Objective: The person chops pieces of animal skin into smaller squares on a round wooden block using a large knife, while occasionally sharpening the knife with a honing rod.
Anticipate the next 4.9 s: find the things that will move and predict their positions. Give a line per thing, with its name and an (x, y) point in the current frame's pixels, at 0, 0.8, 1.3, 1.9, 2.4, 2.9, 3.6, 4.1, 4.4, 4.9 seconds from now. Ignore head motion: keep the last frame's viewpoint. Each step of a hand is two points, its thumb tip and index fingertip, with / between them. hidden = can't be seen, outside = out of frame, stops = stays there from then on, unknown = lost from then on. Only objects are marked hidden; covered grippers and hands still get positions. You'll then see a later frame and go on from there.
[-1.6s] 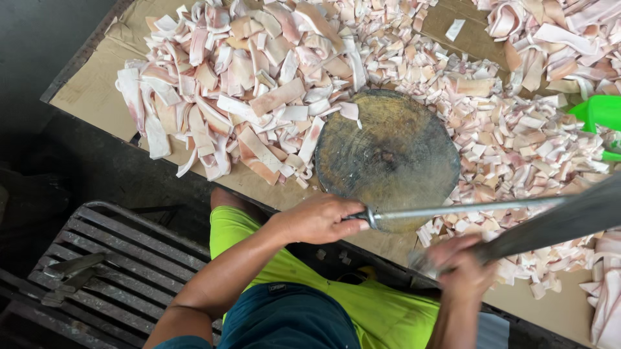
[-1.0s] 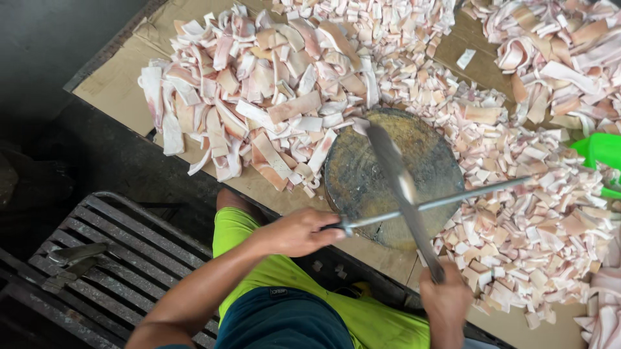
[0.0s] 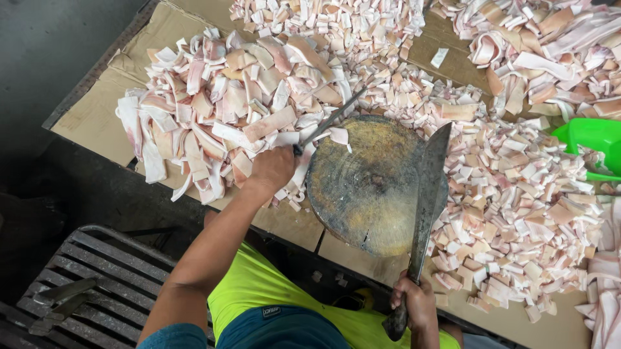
large knife: (424, 218) (434, 211) (435, 232) (433, 245) (438, 240) (442, 245) (426, 231) (422, 231) (463, 229) (451, 222)
black-handled honing rod: (318, 131) (332, 127) stops
white skin strip: hidden hidden (339, 150) (357, 138) (369, 140) (385, 227) (393, 219) stops
curved pale skin strip: hidden hidden (367, 135) (354, 148) stops
left hand: (301, 157)/(285, 156) (323, 87)/(332, 77) (350, 138)/(361, 126) (356, 151)/(360, 121) (365, 144)/(365, 137) (409, 225)/(406, 197) (369, 229)/(375, 213) (369, 233)/(376, 220) (362, 226)/(373, 222) (367, 228)/(380, 224)
right hand: (399, 283)/(400, 280) (402, 268)/(404, 269) (407, 285)/(408, 281) (425, 269)/(421, 266) (431, 266)/(424, 267) (431, 290)/(452, 270) (433, 302)/(438, 273) (428, 301)/(436, 273) (454, 310)/(470, 289) (446, 305)/(462, 282)

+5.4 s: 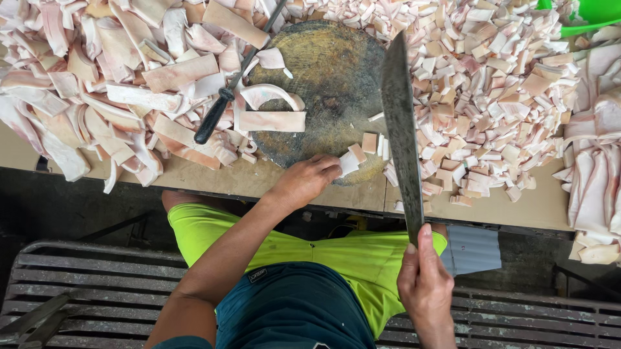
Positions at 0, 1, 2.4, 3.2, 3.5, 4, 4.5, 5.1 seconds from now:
large knife: (406, 155) (424, 165) (433, 147) (393, 161) (362, 174) (401, 171) (413, 167) (399, 171)
straight pinkish skin strip: (272, 121) (338, 138) (354, 169) (351, 169) (349, 170) hidden hidden hidden
curved pale skin strip: (270, 92) (270, 92) (270, 92) (270, 92) (270, 92) (285, 93) (365, 168) (356, 170)
left hand: (325, 179)/(335, 173) (321, 146)/(328, 133) (343, 189)/(341, 173) (349, 186)/(343, 173) (345, 189)/(341, 174) (274, 100)/(271, 85) (349, 162)/(351, 160) (342, 163)/(343, 162)
right hand: (411, 250)/(428, 229) (427, 226)/(436, 200) (427, 245)/(448, 226) (411, 245)/(419, 219) (390, 246)/(390, 218) (419, 231)/(422, 208) (419, 235)/(430, 210) (415, 242)/(420, 215)

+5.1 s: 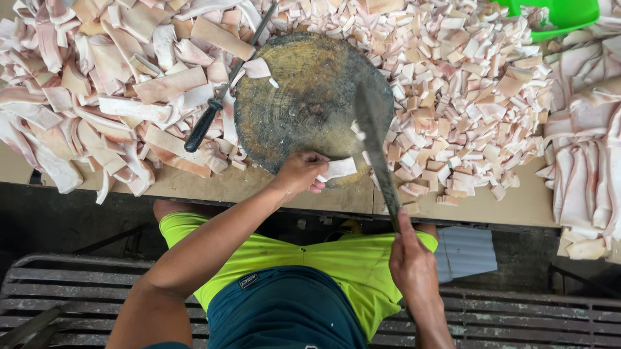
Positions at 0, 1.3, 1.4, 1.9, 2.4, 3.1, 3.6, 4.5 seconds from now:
large knife: (380, 170) (349, 176) (342, 178) (356, 170) (400, 156) (373, 162) (373, 167) (348, 171)
wide tan skin strip: (222, 39) (222, 39) (222, 39) (222, 39) (238, 35) (344, 162) (336, 168) (324, 172)
left hand: (327, 165)/(329, 164) (322, 180)/(320, 175) (316, 181)/(320, 174) (228, 101)/(238, 74) (232, 38)/(230, 23) (339, 176)/(333, 159) (323, 183)/(323, 164) (318, 187)/(317, 177)
right hand: (398, 238)/(401, 211) (379, 245)/(378, 217) (374, 243)/(371, 216) (383, 226)/(381, 201) (406, 215)/(416, 190) (389, 230)/(396, 204) (396, 241)/(400, 213) (378, 242)/(378, 213)

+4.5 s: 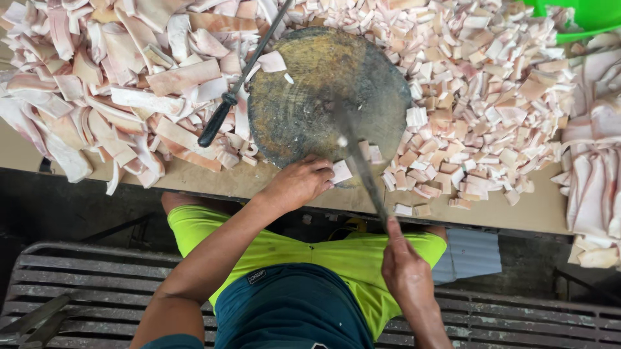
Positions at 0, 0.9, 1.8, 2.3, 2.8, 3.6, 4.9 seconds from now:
large knife: (363, 173) (387, 168) (424, 168) (441, 136) (430, 141) (392, 152) (388, 152)
white skin strip: outside outside (336, 74) (365, 159) (348, 167) (342, 170) hidden
left hand: (331, 187)/(330, 178) (251, 46)/(256, 40) (321, 92)/(318, 66) (356, 172)/(355, 151) (323, 190)/(329, 167) (316, 181)/(327, 170) (251, 32)/(258, 3)
right hand: (391, 247)/(393, 217) (410, 234)/(413, 210) (416, 233)/(432, 210) (424, 231)/(443, 209) (420, 241)/(436, 216) (408, 242)/(416, 217) (409, 223)/(411, 196)

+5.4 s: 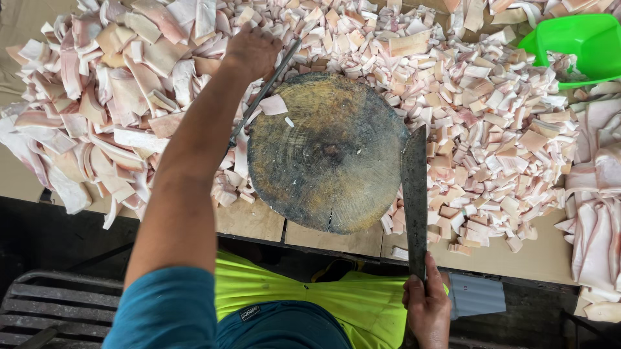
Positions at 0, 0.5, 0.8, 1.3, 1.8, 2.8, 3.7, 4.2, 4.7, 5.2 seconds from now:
large knife: (415, 213) (424, 215) (393, 219) (361, 222) (355, 220) (365, 215) (407, 208) (422, 222) (436, 203) (401, 212)
narrow white skin strip: (302, 89) (348, 118) (354, 216) (334, 224) (332, 224) (324, 224) hidden hidden hidden hidden
long tan and white skin strip: (219, 79) (219, 79) (219, 79) (219, 79) (219, 79) (219, 79) (225, 74) (315, 165) (345, 223) (344, 228)
left hand: (268, 50)/(271, 41) (325, 127)/(330, 115) (327, 228)/(345, 210) (316, 238)/(317, 220) (320, 234)/(320, 218) (322, 236)/(313, 223) (224, 75)/(225, 64) (312, 161)/(319, 156) (331, 242)/(339, 215) (328, 246)/(328, 223)
right hand: (415, 279)/(429, 254) (418, 283)/(437, 255) (399, 289)/(411, 264) (385, 304)/(385, 274) (381, 302)/(384, 272) (385, 309)/(390, 281) (420, 274)/(426, 249) (415, 293)/(431, 268) (413, 310)/(434, 294) (396, 312)/(410, 285)

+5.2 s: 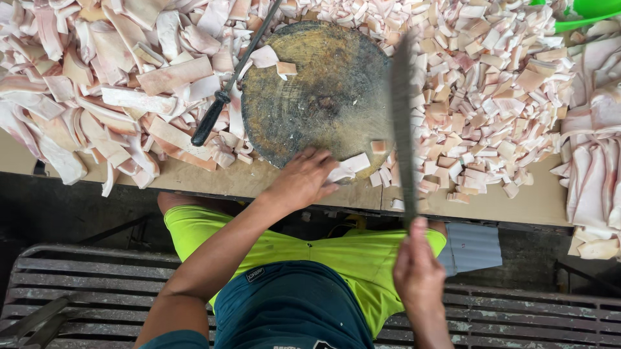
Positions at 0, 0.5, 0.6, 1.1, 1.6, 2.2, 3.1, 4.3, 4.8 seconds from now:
large knife: (405, 145) (380, 145) (353, 165) (352, 170) (380, 169) (414, 141) (451, 127) (354, 165) (350, 159)
long tan and white skin strip: (348, 167) (344, 167) (340, 169) (334, 172) hidden hidden hidden hidden hidden
pale pink skin strip: (215, 14) (215, 14) (215, 14) (215, 14) (215, 14) (283, 83) (356, 159) (331, 166) (335, 158)
left hand: (334, 189)/(332, 166) (332, 191)/(330, 175) (331, 191)/(328, 176) (331, 190)/(329, 174) (203, 63)/(215, 35) (231, 10)/outside (343, 174)/(341, 149) (303, 187)/(309, 172) (301, 174)/(315, 165)
right hand: (403, 242)/(416, 215) (393, 238)/(402, 210) (380, 241)/(380, 210) (383, 241)/(383, 211) (403, 226)/(411, 201) (422, 200)/(432, 179) (429, 239)/(451, 219) (381, 240)/(380, 210) (388, 232)/(388, 203)

